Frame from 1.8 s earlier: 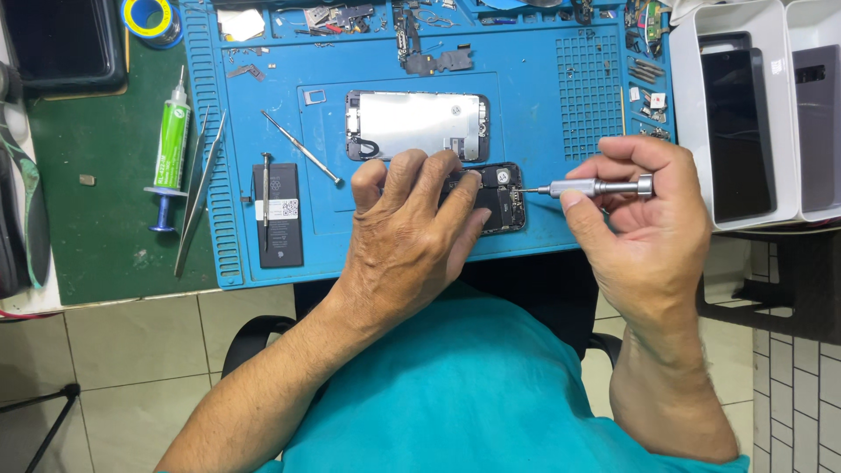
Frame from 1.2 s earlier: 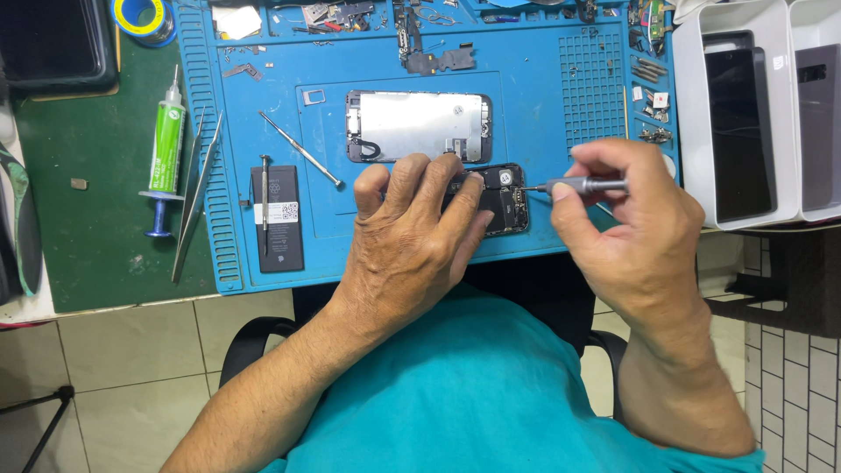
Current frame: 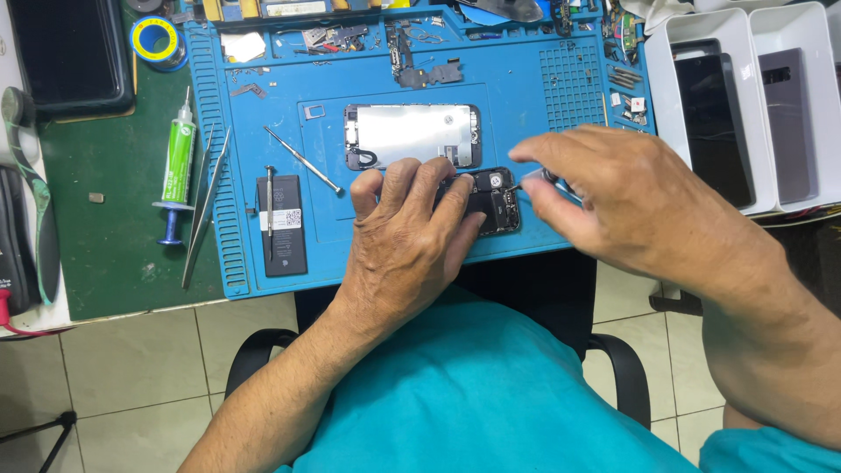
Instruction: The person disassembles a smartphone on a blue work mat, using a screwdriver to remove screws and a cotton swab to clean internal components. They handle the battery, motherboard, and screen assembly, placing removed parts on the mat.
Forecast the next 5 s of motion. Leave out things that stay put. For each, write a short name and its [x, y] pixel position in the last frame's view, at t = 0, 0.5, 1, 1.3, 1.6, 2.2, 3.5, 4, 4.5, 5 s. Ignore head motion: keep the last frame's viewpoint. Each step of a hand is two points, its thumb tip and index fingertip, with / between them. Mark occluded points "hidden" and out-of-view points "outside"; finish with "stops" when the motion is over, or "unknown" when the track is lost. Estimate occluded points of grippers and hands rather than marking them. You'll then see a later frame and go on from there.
thick silver precision screwdriver: [541, 179] [617, 146] [646, 145] [651, 145] [672, 138] [661, 137] [582, 208] [572, 202] [553, 202] [532, 202]
left hand: [476, 212]/[462, 189] [488, 214]/[477, 188] [496, 189]/[527, 150] [490, 182]/[523, 143] [467, 159]/[508, 125] [505, 168]/[552, 124] [484, 231]/[493, 173] [481, 233]/[479, 178] stops
right hand: [530, 186]/[514, 155] [600, 146]/[608, 132] [632, 142]/[643, 130] [635, 141]/[646, 129] [655, 129]/[668, 121] [648, 136]/[659, 121] [565, 207]/[573, 197] [557, 201]/[567, 191] [539, 211]/[492, 162] [542, 220]/[509, 174]

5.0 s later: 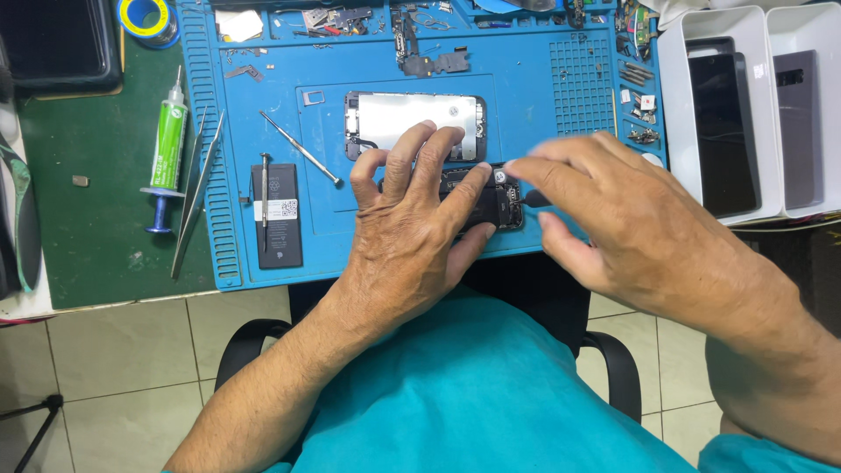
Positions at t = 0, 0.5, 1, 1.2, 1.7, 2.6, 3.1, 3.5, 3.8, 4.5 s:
thick silver precision screwdriver: [536, 198] [566, 187] [583, 190] [583, 188] [580, 184] [683, 140] [689, 138] [685, 170] [689, 140] [715, 147]
left hand: [483, 226]/[482, 171] [483, 230]/[488, 174] [512, 192]/[514, 203] [498, 208]/[494, 200] [483, 211]/[489, 197] [527, 174]/[577, 136] [558, 172]/[595, 135] [509, 178]/[557, 145] [536, 179]/[578, 139] [561, 170]/[594, 138]
right hand: [546, 217]/[514, 168] [579, 188]/[574, 178] [548, 206]/[579, 161] [553, 200]/[586, 151] [553, 193]/[586, 148] [654, 127]/[696, 111] [660, 127]/[706, 108] [659, 158]/[727, 123] [663, 132]/[727, 98] [690, 136]/[775, 93]

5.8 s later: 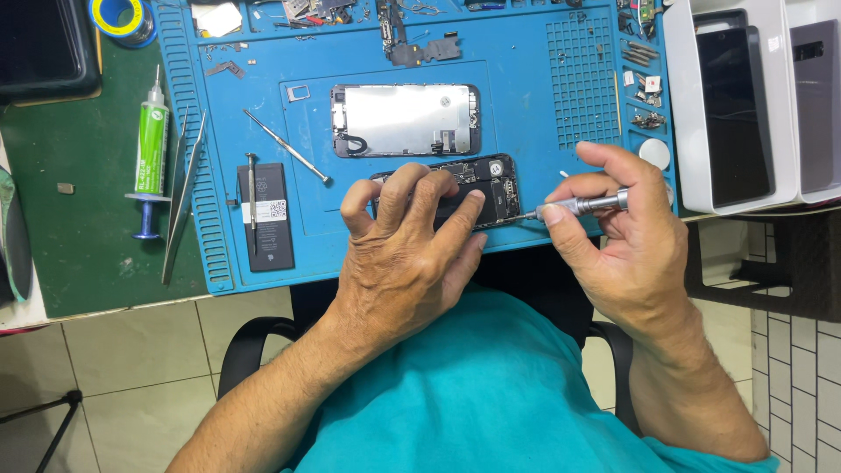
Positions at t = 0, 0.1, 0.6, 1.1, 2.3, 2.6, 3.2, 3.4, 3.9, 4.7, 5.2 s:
thick silver precision screwdriver: [572, 206] [571, 206] hidden hidden [549, 219] [550, 216] [535, 221] [530, 223] [533, 224] [538, 225] [544, 224]
left hand: [474, 233]/[474, 197] [474, 233]/[475, 195] [474, 234]/[474, 197] [474, 235]/[472, 198] [477, 236]/[472, 197] [477, 234]/[472, 197] [477, 236]/[472, 199] [477, 235]/[472, 198] [478, 236]/[484, 203] stops
right hand: [549, 210]/[587, 151] [547, 208]/[584, 153] [505, 229]/[556, 246] [505, 233]/[520, 213] [544, 227]/[543, 209] [537, 220]/[546, 211] [516, 225]/[535, 226] [511, 245]/[531, 193] [509, 248]/[525, 209] [540, 236]/[533, 215] [538, 232]/[538, 216]

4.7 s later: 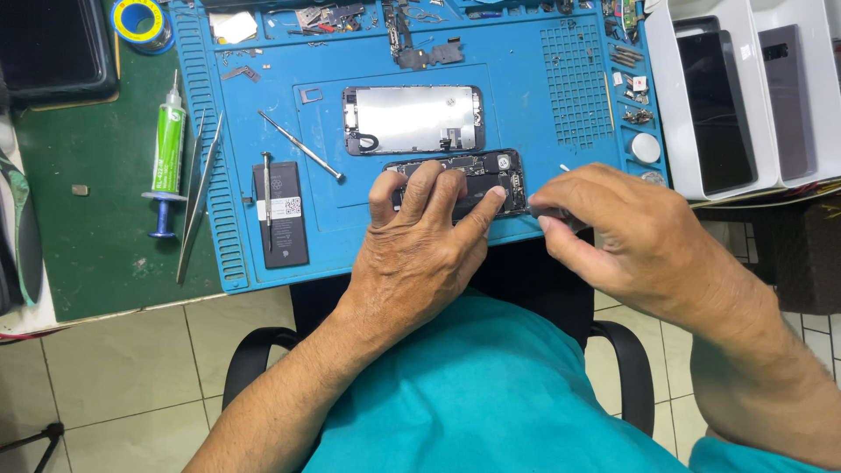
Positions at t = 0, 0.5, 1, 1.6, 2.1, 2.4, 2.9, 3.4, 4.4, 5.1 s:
thick silver precision screwdriver: [544, 210] [549, 210] [537, 210] [523, 210] [535, 204] [541, 204] [558, 205] [557, 206] [540, 208] [548, 205]
long metal tweezers: [197, 198] [197, 198] [197, 198] [197, 198] [197, 198] [197, 198] [197, 198] [197, 198] [205, 155] [365, 197]
left hand: [471, 224]/[498, 191] [471, 224]/[497, 189] [471, 223]/[497, 190] [468, 222]/[493, 189] [470, 224]/[495, 189] [470, 225]/[496, 190] [483, 225]/[493, 187] [486, 226]/[493, 188] [220, 173]/[212, 181] [336, 213]/[370, 201]
right hand: [546, 221]/[539, 201] [544, 217]/[543, 202] [525, 207]/[554, 217] [520, 238]/[501, 171] [526, 231]/[523, 176] [543, 215]/[535, 197] [555, 207]/[548, 192] [554, 211]/[547, 196] [533, 224]/[525, 188] [541, 218]/[538, 182]

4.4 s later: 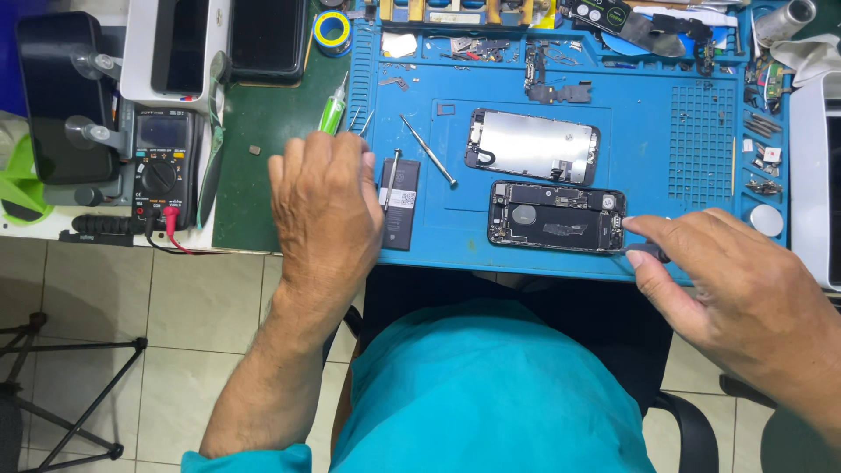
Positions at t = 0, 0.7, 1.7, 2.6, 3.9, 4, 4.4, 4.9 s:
thick silver precision screwdriver: [644, 251] [654, 250] [648, 249] [667, 247] [755, 222] [757, 223] [776, 235] [685, 268]
long metal tweezers: [357, 142] [484, 202] [560, 241] [565, 237] [635, 216] [640, 217] [649, 213] [538, 247]
left hand: [366, 158]/[359, 164] [453, 211]/[486, 207] [550, 228]/[557, 230] [551, 225]/[557, 229] [654, 203]/[672, 194] [662, 201]/[677, 194] [655, 197]/[668, 192] [560, 259]/[584, 212]
right hand: [633, 265]/[632, 229] [643, 260]/[648, 226] [642, 265]/[649, 234] [664, 256]/[664, 235] [752, 217]/[761, 207] [748, 216]/[757, 206] [775, 229]/[784, 218] [683, 264]/[687, 256]

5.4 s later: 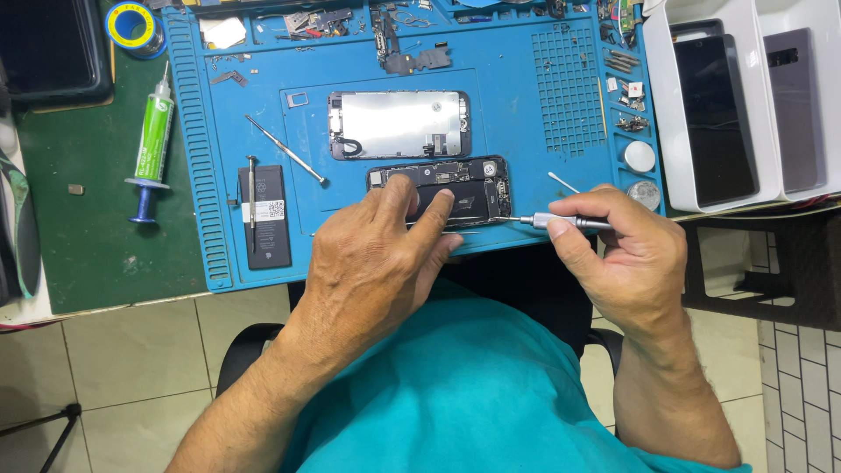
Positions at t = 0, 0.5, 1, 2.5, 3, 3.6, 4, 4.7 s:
thick silver precision screwdriver: [555, 221] [604, 173] [609, 175] [551, 182] [506, 167] [510, 166] [512, 165] [551, 164]
long metal tweezers: [431, 230] [478, 209] [506, 187] [415, 215] stops
left hand: [453, 234]/[442, 195] [482, 183]/[515, 155] [517, 165]/[542, 147] [413, 204]/[437, 192] [426, 202]/[437, 191] [434, 198]/[441, 188] [432, 198]/[441, 188] [420, 199]/[431, 188]
right hand: [552, 219]/[555, 207] [601, 166]/[609, 157] [602, 168]/[608, 159] [538, 177]/[547, 170] [503, 179]/[480, 131] [495, 184]/[488, 135] [511, 175]/[500, 142] [536, 167]/[538, 159]

